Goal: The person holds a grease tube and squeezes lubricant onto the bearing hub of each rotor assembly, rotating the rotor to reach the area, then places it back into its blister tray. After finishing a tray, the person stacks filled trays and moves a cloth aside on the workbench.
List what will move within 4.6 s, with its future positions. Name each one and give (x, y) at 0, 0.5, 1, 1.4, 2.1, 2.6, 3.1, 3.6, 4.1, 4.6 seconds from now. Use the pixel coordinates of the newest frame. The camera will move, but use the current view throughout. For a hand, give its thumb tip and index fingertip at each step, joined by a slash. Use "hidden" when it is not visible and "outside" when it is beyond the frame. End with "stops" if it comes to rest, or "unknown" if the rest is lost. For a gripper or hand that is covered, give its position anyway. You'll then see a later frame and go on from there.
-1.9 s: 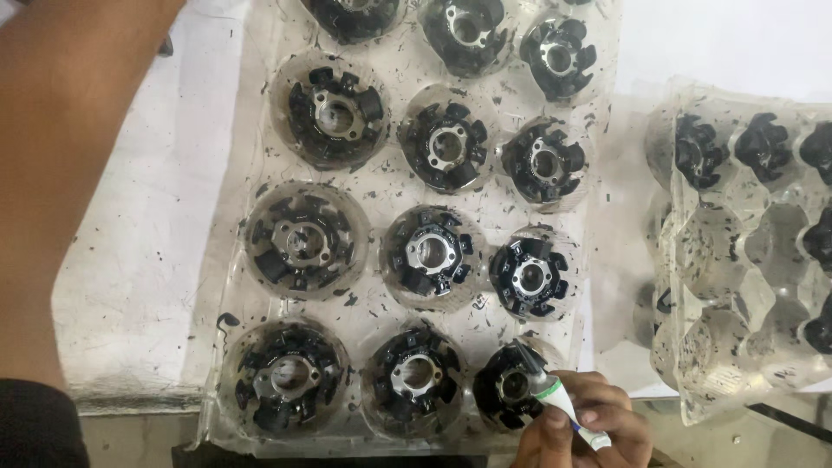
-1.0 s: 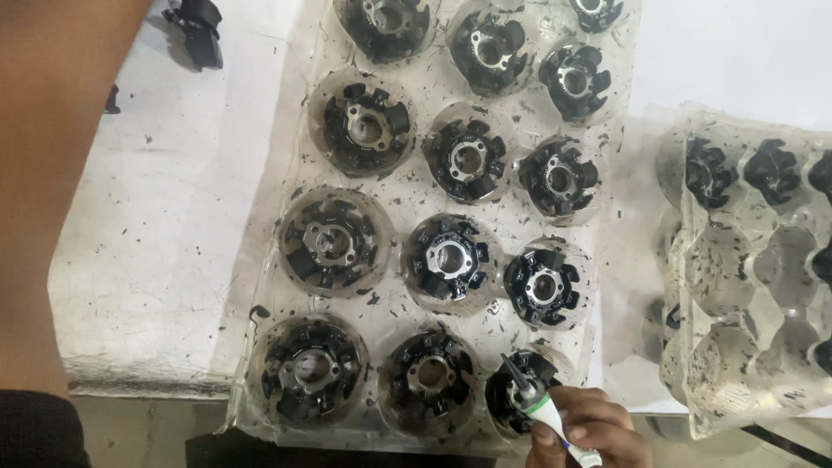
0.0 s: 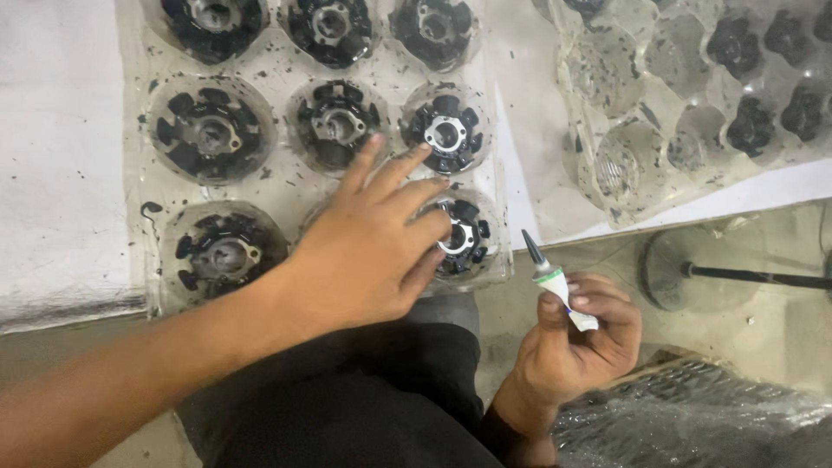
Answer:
white grease tube with dark nozzle: (555, 286) (560, 306) (471, 339) (460, 351) (465, 342) (471, 346) (493, 331) (483, 329) (477, 325) (622, 313)
black rotor with metal hub: (456, 237) (468, 255) (356, 260) (377, 278) (390, 277) (388, 280) (382, 268) (385, 272) (379, 270) (504, 205)
left hand: (436, 249)/(432, 220) (484, 313)/(466, 272) (315, 312)/(347, 215) (356, 325)/(379, 260) (369, 306)/(395, 250) (337, 284)/(378, 234) (315, 255)/(373, 211) (322, 256)/(377, 212) (314, 237)/(375, 202) (501, 186)/(504, 173)
right hand: (544, 291)/(570, 307) (554, 309)/(589, 323) (465, 350)/(505, 360) (455, 352)/(497, 368) (468, 335)/(496, 359) (471, 342)/(507, 361) (502, 321)/(539, 335) (477, 327)/(519, 335) (485, 329)/(527, 333) (636, 327)/(657, 327)

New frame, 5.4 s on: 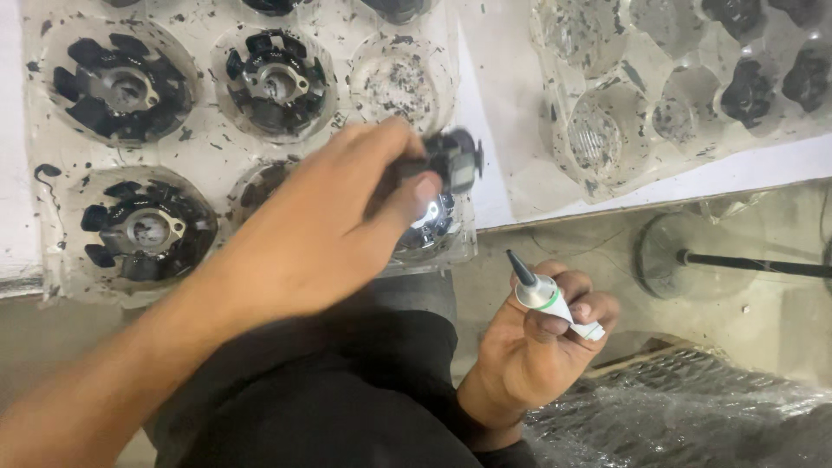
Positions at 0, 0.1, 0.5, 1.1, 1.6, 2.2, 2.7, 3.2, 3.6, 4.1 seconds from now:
white grease tube with dark nozzle: (546, 299) (535, 298) (401, 334) (371, 364) (379, 361) (386, 349) (393, 341) (497, 329) (527, 302) (489, 255)
black rotor with metal hub: (429, 162) (386, 229) (180, 245) (154, 360) (159, 329) (232, 286) (251, 276) (296, 151) (427, 90) (402, 57)
left hand: (424, 197)/(405, 178) (398, 256)/(383, 235) (128, 301)/(206, 155) (204, 384)/(232, 285) (204, 352)/(235, 252) (162, 261)/(242, 198) (181, 249)/(263, 203) (257, 92)/(322, 83) (426, 53)/(435, 44) outside
right hand: (547, 311)/(572, 307) (532, 323)/(557, 310) (392, 341)/(446, 343) (367, 370)/(415, 368) (376, 354)/(419, 367) (378, 353)/(441, 357) (383, 338)/(435, 351) (499, 339)/(540, 343) (526, 310)/(557, 320) (490, 274)/(524, 269)

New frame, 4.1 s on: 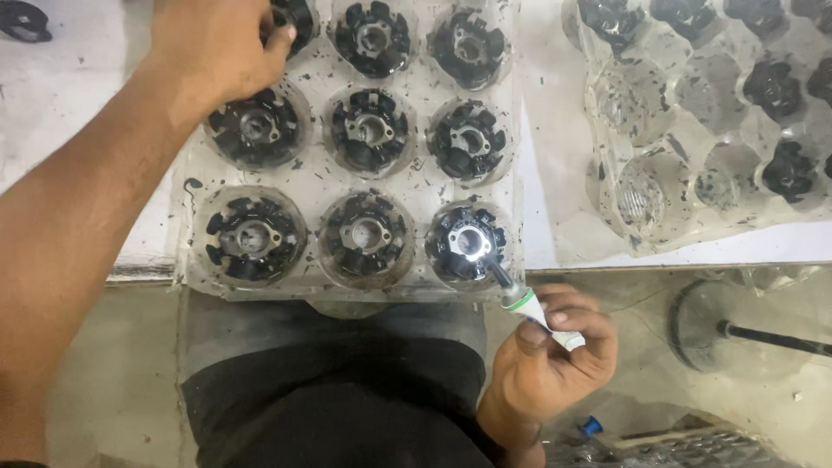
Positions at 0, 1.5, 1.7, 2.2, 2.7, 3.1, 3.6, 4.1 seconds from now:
white grease tube with dark nozzle: (526, 306) (401, 348) (406, 348) (409, 348) (426, 341) (430, 345) (450, 354) (425, 329)
black rotor with metal hub: (279, 26) (241, 299) (237, 288) (251, 287) (309, 283) (321, 280) (264, 216) outside
left hand: (308, 39)/(280, 42) (264, 297)/(319, 251) (255, 275)/(318, 242) (258, 265)/(313, 231) (259, 247)/(321, 215) (272, 247)/(330, 222) (200, 161)/(267, 142) outside
right hand: (527, 322)/(556, 321) (407, 336)/(427, 355) (414, 337)/(430, 353) (415, 342)/(439, 356) (422, 340)/(465, 353) (423, 340)/(464, 358) (444, 351)/(489, 361) (416, 331)/(461, 336)

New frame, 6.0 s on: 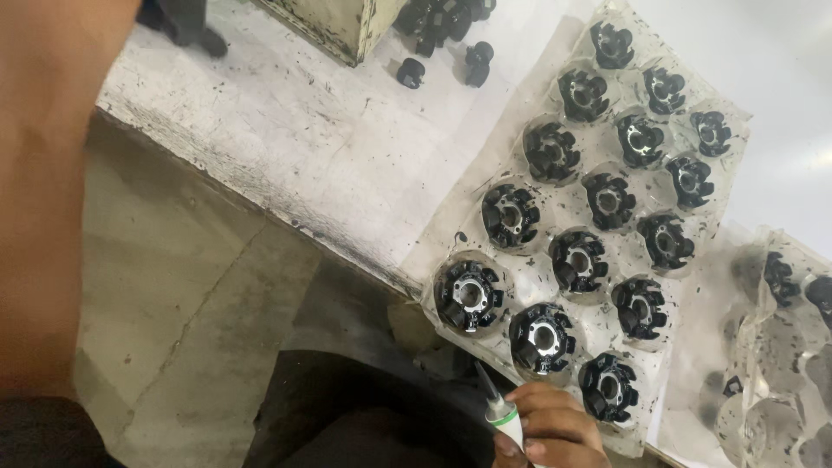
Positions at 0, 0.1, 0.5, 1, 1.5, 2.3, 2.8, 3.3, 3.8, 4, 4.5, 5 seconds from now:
white grease tube with dark nozzle: (506, 423) (501, 426) (468, 435) (450, 439) (459, 387) (395, 285) (396, 297) (417, 337) (442, 345) (451, 354) (453, 353) (453, 364)
grey cloth work glove: (182, 18) (192, 39) (269, 114) (271, 122) (293, 155) (372, 253) (387, 276) (407, 313) (432, 328) (444, 335) (449, 338) (458, 336)
right hand: (495, 429)/(533, 438) (496, 433)/(535, 443) (460, 440)/(504, 451) (442, 440)/(479, 448) (459, 392)/(488, 395) (397, 286)/(415, 279) (427, 290)/(423, 294) (423, 351)/(426, 335) (413, 356)/(422, 333) (417, 358)/(426, 333) (438, 352)/(428, 351) (447, 371)/(450, 400)

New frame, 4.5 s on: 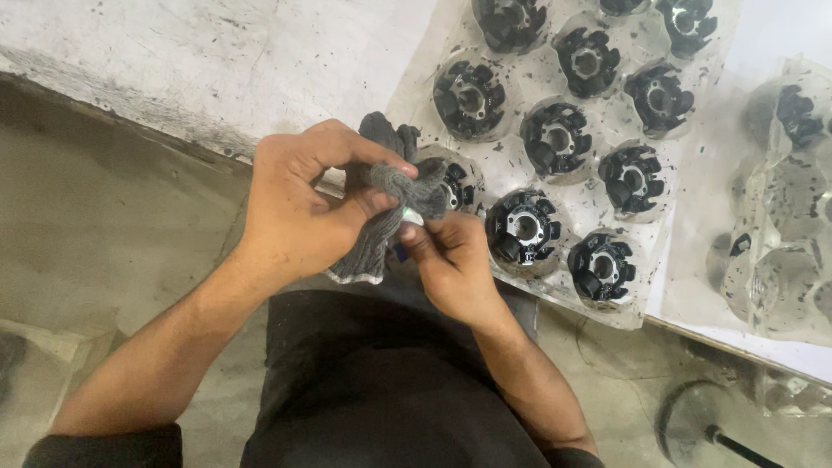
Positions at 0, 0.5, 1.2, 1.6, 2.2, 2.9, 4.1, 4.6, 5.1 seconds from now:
white grease tube with dark nozzle: (410, 221) (408, 229) (424, 240) (450, 252) (455, 253) (498, 260) (355, 179) (442, 188) (628, 275)
grey cloth work glove: (393, 198) (400, 192) (411, 200) (441, 217) (422, 233) (478, 199) (230, 170) outside hidden
left hand: (389, 197)/(407, 168) (392, 195)/(415, 174) (413, 199)/(431, 178) (422, 211)/(440, 189) (422, 189)/(442, 178) (409, 247)/(461, 229) (193, 137)/(133, 87) (263, 64)/(215, 4) (476, 68)/(482, 37)
right hand: (402, 230)/(393, 233) (411, 244)/(421, 273) (413, 261)/(411, 244) (426, 255)/(424, 243) (466, 283)/(460, 291) (516, 268)/(512, 224) (368, 179)/(374, 164) (461, 191)/(458, 175) (627, 286)/(666, 293)

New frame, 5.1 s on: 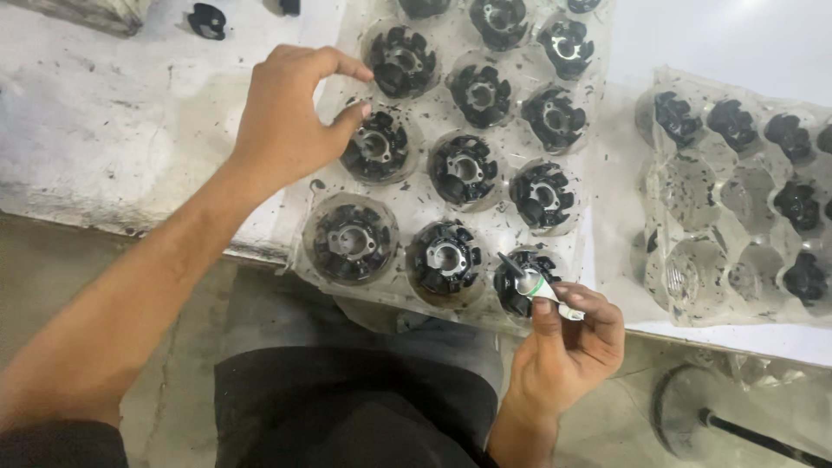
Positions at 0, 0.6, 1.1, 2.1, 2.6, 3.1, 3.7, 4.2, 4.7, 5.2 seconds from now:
white grease tube with dark nozzle: (538, 289) (565, 302) (569, 292) (472, 349) (477, 351) (480, 344) (485, 346) (483, 344) (528, 348) (519, 336)
black rotor with metal hub: (424, 3) outside (455, 33) (418, 286) (417, 278) (408, 272) (419, 282) (417, 281) (406, 186) hidden
left hand: (364, 114)/(362, 86) (433, 4)/outside (463, 49)/(449, 39) (416, 299)/(438, 263) (421, 281)/(445, 253) (368, 241)/(410, 216) (379, 254)/(424, 238) (377, 253)/(419, 240) (358, 138)/(413, 140) unknown
right hand: (539, 300)/(573, 301) (568, 308)/(591, 302) (570, 301)/(589, 298) (481, 345)/(495, 361) (495, 352)/(499, 358) (481, 339)/(509, 357) (481, 335)/(509, 360) (481, 334)/(507, 356) (520, 345)/(553, 361) (511, 337)/(542, 350)

